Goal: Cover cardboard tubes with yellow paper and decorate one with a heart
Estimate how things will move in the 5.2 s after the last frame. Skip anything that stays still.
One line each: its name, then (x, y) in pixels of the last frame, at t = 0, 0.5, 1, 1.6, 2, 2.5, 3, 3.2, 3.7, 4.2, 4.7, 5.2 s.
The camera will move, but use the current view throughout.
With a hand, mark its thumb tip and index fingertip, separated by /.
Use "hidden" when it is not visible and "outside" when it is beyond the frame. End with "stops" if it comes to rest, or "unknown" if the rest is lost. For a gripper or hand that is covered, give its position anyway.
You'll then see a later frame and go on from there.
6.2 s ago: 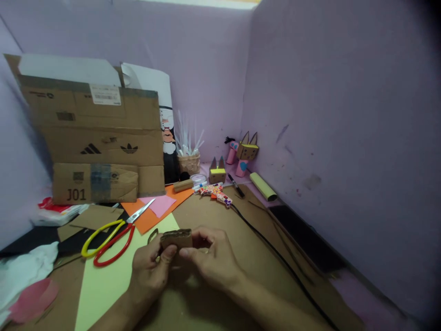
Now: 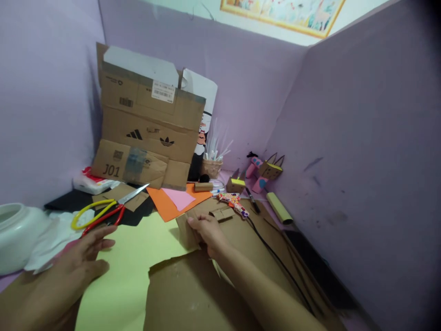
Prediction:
brown cardboard tube: (189, 230) (204, 233) (220, 227) (238, 233) (231, 231) (232, 233) (216, 243) (220, 247) (200, 255) (187, 287) (205, 241) (199, 241)
L-shaped yellow paper sheet: (127, 262) (144, 239) (173, 196) (179, 227) (177, 221) stops
right hand: (187, 217)/(191, 222) (205, 220)/(202, 223) (220, 207)/(216, 217) (235, 218)/(235, 221) (231, 219)/(232, 226) (231, 221)/(232, 229) (212, 229)/(211, 235) (212, 232)/(207, 237) (199, 244)/(186, 236) (192, 323)/(184, 255) (205, 257)/(202, 232) (202, 256)/(206, 227)

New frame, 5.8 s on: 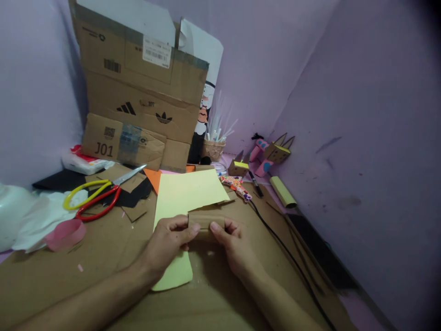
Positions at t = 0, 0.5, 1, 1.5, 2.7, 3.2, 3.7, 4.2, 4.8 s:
brown cardboard tube: (206, 226) (203, 229) (201, 222) (203, 224) (192, 229) (194, 226) (196, 219) (198, 213) (198, 213)
brown cardboard tube: hidden hidden hidden hidden (223, 200) (226, 201) (203, 220) (207, 227) (200, 224)
left hand: (204, 227)/(200, 240) (196, 226)/(194, 234) (201, 225)/(194, 236) (206, 226)/(207, 229) (188, 221)/(181, 213) (191, 221)/(192, 213) (197, 233)/(202, 228) (201, 236)/(208, 235) (204, 225)/(208, 223)
right hand: (208, 225)/(206, 229) (211, 221)/(210, 235) (206, 224)/(204, 237) (202, 226)/(199, 224) (225, 199)/(229, 190) (240, 206)/(248, 197) (218, 222)/(224, 215) (217, 222)/(231, 229) (217, 217)/(223, 221)

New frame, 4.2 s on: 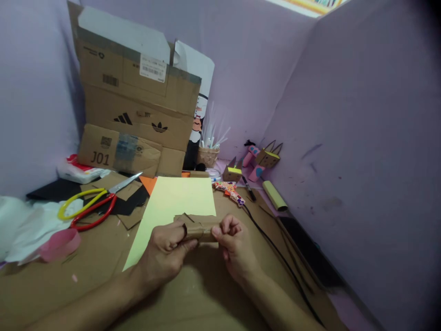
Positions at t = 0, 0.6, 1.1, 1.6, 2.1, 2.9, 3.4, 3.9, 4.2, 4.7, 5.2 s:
brown cardboard tube: (193, 219) (193, 219) (193, 219) (193, 219) (193, 219) (193, 219) (193, 219) (193, 219) (181, 252) (144, 198) (125, 204)
brown cardboard tube: (201, 232) (194, 229) (194, 224) (199, 227) (202, 225) (198, 224) (202, 224) (204, 239) (207, 229) (201, 223) (151, 251)
left hand: (196, 241)/(202, 240) (198, 230)/(202, 228) (193, 220)/(200, 224) (199, 235)/(196, 246) (201, 232)/(200, 235) (193, 228)/(187, 241) (195, 232)/(189, 244) (174, 212)/(173, 216) (190, 235)/(186, 230) (147, 206)/(151, 192) (145, 232)/(152, 217)
right hand: (211, 227)/(224, 233) (211, 222)/(216, 225) (201, 236)/(205, 236) (208, 229)/(209, 243) (206, 226)/(202, 232) (206, 223)/(197, 227) (202, 232)/(203, 240) (218, 231)/(215, 235) (216, 224)/(208, 226) (211, 222)/(204, 227) (158, 252)/(163, 281)

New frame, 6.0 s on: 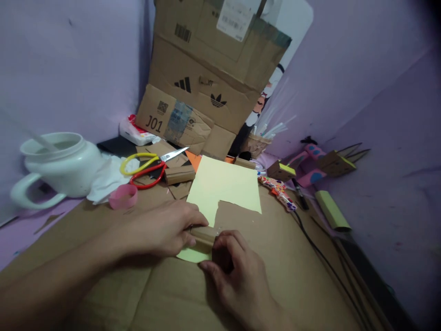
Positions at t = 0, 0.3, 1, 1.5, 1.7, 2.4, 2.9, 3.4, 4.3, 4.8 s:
brown cardboard tube: (201, 239) (202, 239) (196, 244) (203, 260) (204, 260) (236, 265) (257, 265) (345, 325) hidden hidden
L-shaped yellow paper sheet: (208, 198) (208, 198) (208, 198) (211, 198) (212, 198) (244, 184) (241, 184) (238, 183) (195, 238) (199, 250)
left hand: (194, 239)/(208, 234) (197, 242)/(208, 233) (222, 188)/(228, 181) (228, 175)/(226, 169) (226, 175)/(223, 170) (247, 158)/(248, 154) unknown
right hand: (209, 263)/(213, 255) (206, 266)/(211, 251) (212, 263)/(210, 268) (224, 284)/(220, 279) (225, 286)/(220, 278) (262, 285)/(263, 290) (281, 291)/(282, 291) outside outside unknown

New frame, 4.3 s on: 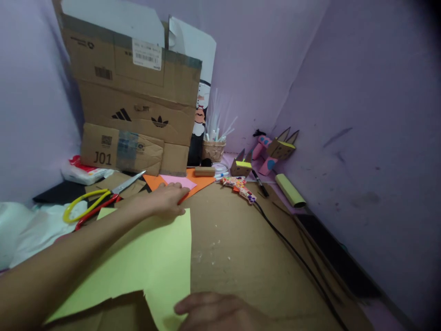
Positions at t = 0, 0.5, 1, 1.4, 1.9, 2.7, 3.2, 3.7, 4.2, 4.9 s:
brown cardboard tube: hidden hidden hidden (276, 309) (235, 269) (220, 264) (215, 271) (213, 270) (214, 272) (219, 279)
L-shaped yellow paper sheet: (158, 267) (161, 279) (161, 285) (186, 264) (207, 239) (201, 214) (202, 215) stops
left hand: (186, 210)/(190, 195) (183, 231)/(185, 213) (183, 221)/(186, 216) (197, 200)/(198, 204) (193, 206)/(193, 197) (188, 180)/(195, 171) (206, 275)/(215, 259) (208, 276)/(213, 259) (210, 279)/(214, 258) (206, 293)/(219, 269)

